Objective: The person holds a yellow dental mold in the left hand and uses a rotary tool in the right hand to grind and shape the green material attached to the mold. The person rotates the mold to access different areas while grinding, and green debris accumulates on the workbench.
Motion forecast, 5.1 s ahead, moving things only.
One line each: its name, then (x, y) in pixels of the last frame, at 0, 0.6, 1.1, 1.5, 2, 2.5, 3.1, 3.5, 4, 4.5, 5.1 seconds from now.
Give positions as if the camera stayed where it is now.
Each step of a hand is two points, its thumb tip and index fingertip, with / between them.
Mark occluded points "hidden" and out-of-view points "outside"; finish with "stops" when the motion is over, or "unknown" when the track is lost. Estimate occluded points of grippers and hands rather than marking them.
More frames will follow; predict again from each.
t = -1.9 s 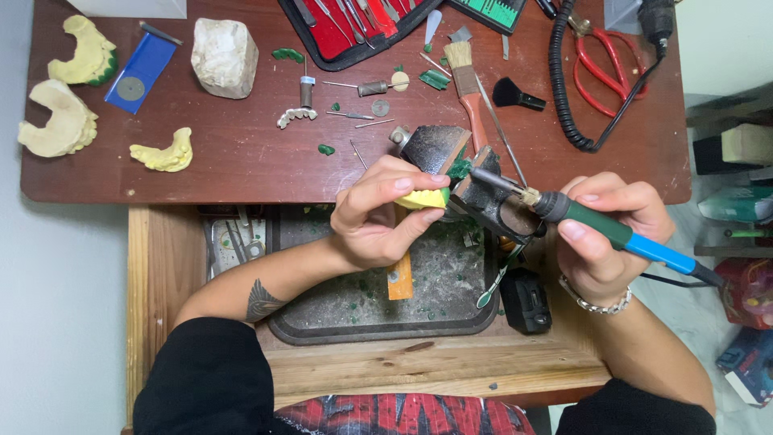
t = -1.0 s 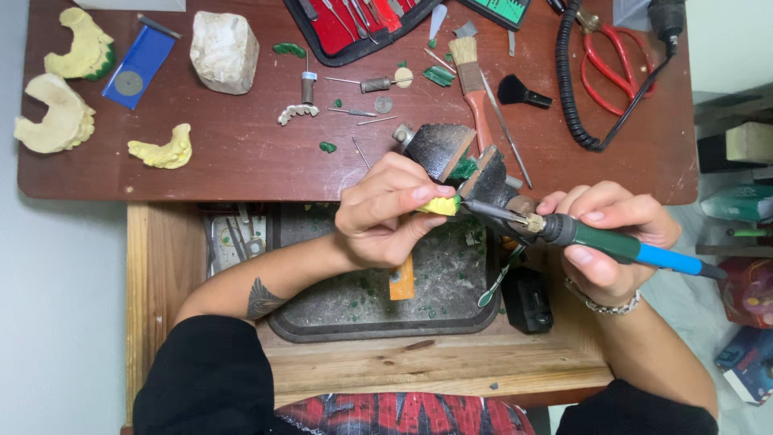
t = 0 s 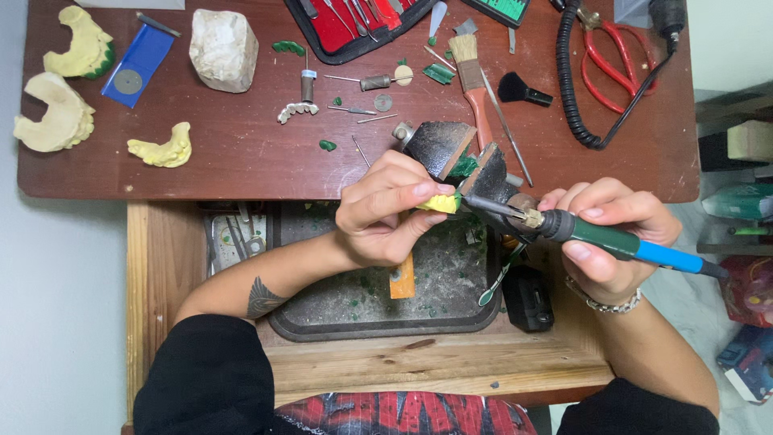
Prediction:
green and blue soldering iron: (594, 236) (596, 235) (596, 238) (595, 238) (595, 238) (597, 240) (603, 223) (600, 218) (600, 218) (593, 240) (588, 242)
left hand: (444, 212)/(429, 190) (444, 213)/(430, 190) (445, 211)/(431, 189) (444, 212)/(429, 190) (445, 214)/(428, 189) (446, 214)/(429, 192) (435, 207)/(416, 173) (439, 206)/(423, 177) (442, 205)/(423, 176) (431, 204)/(417, 177) (448, 200)/(431, 192)
right hand: (568, 245)/(592, 220) (568, 244)/(594, 218) (569, 246)/(593, 224) (570, 246)/(594, 223) (571, 248)/(594, 223) (576, 248)/(600, 227) (583, 228)/(609, 211) (581, 226)/(605, 207) (580, 222)/(605, 206) (575, 248)/(596, 225) (568, 252)/(591, 230)

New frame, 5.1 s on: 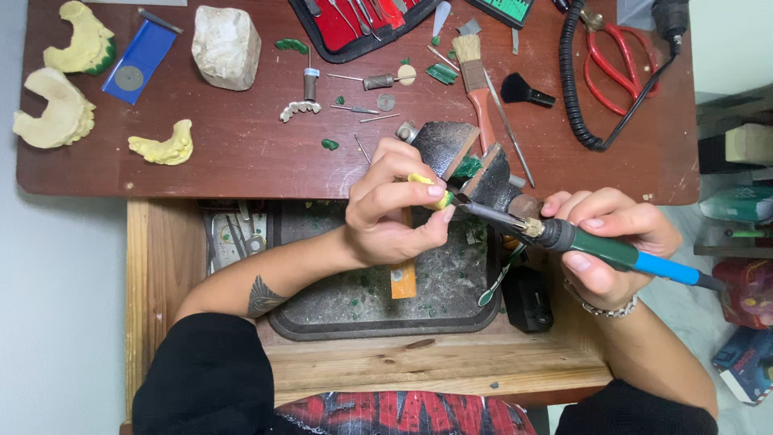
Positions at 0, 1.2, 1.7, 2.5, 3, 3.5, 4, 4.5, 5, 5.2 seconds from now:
green and blue soldering iron: (591, 244) (589, 243) (589, 243) (590, 242) (590, 242) (591, 241) (602, 236) (603, 227) stops
left hand: (453, 201)/(436, 193) (454, 198)/(437, 195) (454, 201)/(438, 194) (454, 201)/(438, 194) (455, 201)/(437, 194) (455, 201)/(437, 194) (454, 204)/(437, 191) (433, 210)/(411, 172) (435, 212)/(420, 170) (440, 214)/(419, 176)
right hand: (571, 253)/(594, 232) (559, 250)/(587, 228) (561, 251)/(587, 227) (560, 249)/(589, 228) (558, 248)/(588, 225) (559, 246)/(587, 225) (581, 244)/(603, 219) (580, 231)/(608, 215) stops

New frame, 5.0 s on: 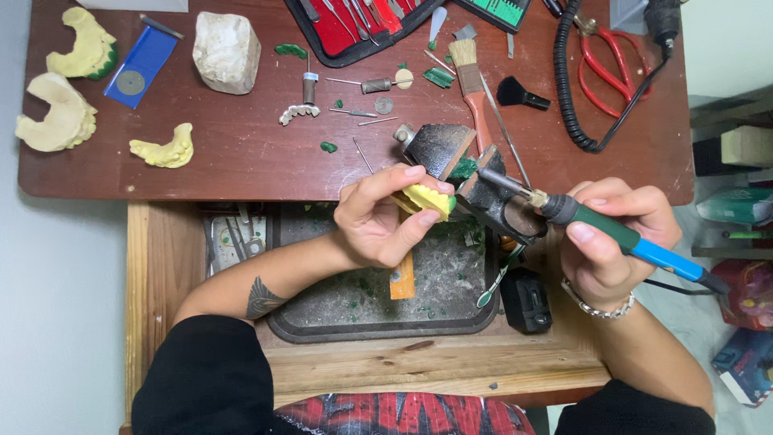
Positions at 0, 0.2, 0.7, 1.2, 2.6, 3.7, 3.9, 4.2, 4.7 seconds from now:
green and blue soldering iron: (597, 224) (596, 223) (588, 243) (584, 244) (586, 243) (600, 231) (599, 229) (597, 225) (595, 223)
left hand: (432, 213)/(417, 171) (437, 215)/(416, 177) (429, 206)/(420, 157) (430, 206)/(421, 157) (432, 205)/(421, 159) (419, 195)/(414, 146) (418, 189)/(417, 145) (422, 197)/(408, 135) (430, 200)/(421, 153)
right hand: (577, 229)/(600, 211) (576, 227)/(601, 210) (573, 254)/(594, 230) (562, 254)/(584, 230) (562, 252)/(587, 229) (586, 239)/(606, 219) (585, 237)/(609, 217) (583, 231)/(604, 213) (579, 229)/(602, 212)

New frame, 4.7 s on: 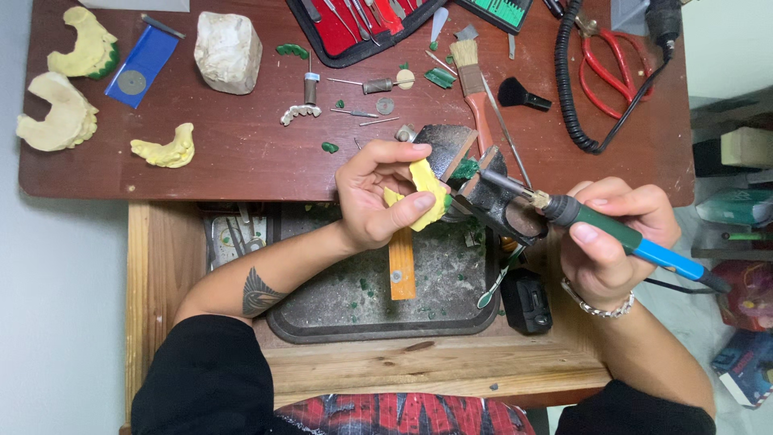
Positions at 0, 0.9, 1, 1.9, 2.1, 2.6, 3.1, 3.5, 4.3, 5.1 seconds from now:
green and blue soldering iron: (597, 224) (580, 245) (580, 245) (579, 245) (579, 246) (585, 240) (602, 229) (597, 223) (579, 239) (575, 240)
left hand: (432, 199)/(423, 153) (430, 196)/(423, 154) (430, 196)/(423, 154) (431, 198)/(424, 154) (430, 197)/(423, 155) (415, 190)/(420, 146) (411, 184)/(427, 136) (426, 188)/(419, 153) stops
right hand: (580, 229)/(603, 213) (555, 257)/(582, 231) (556, 257)/(581, 231) (554, 255)/(581, 231) (552, 254)/(580, 231) (568, 250)/(592, 228) (590, 237)/(609, 217) (580, 230)/(602, 214) (558, 253)/(583, 226) (547, 252)/(576, 226)

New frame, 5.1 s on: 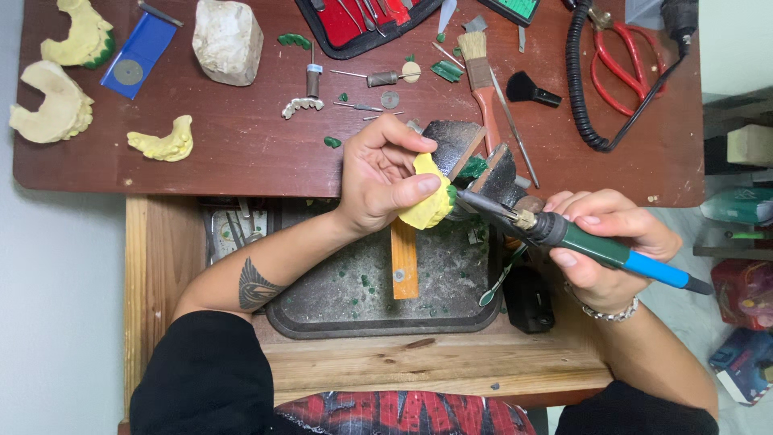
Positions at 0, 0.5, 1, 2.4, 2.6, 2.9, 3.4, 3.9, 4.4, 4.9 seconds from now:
right hand: (556, 253)/(587, 228) (556, 255)/(589, 227) (554, 254)/(588, 227) (555, 253)/(589, 228) (556, 255)/(590, 228) (555, 256)/(588, 228) (555, 254)/(589, 227) (555, 255)/(590, 227) (555, 256)/(588, 230) (574, 254)/(600, 230)

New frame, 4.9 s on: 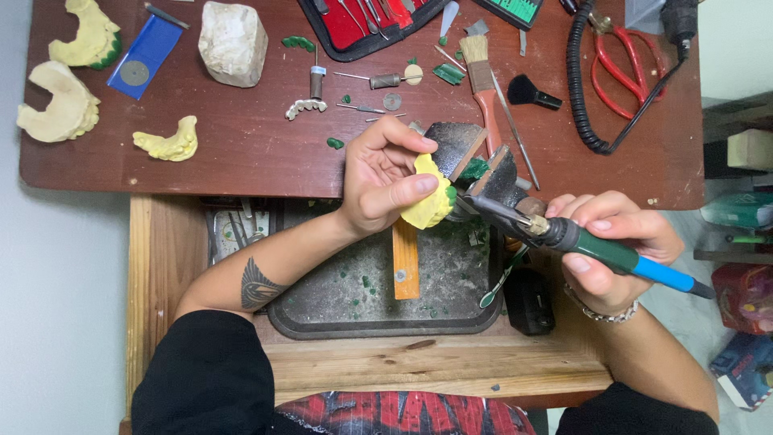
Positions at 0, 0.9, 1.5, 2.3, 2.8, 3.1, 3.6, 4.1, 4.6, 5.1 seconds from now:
yellow dental mold with green wax: (430, 193) (444, 212) (453, 215) (452, 208) (452, 206) stops
green and blue soldering iron: (592, 245) (616, 239) (618, 235) (607, 226) (613, 231) (601, 251) stops
left hand: (433, 183)/(426, 152) (444, 224)/(427, 191) (451, 226)/(434, 219) (451, 219)/(438, 195) (447, 216)/(439, 190) (445, 213)/(436, 182) stops
right hand: (574, 256)/(600, 232) (603, 252)/(621, 226) (604, 246)/(624, 223) (591, 231)/(613, 215) (599, 238)/(622, 219) (586, 262)/(605, 238) (582, 262)/(603, 237) stops

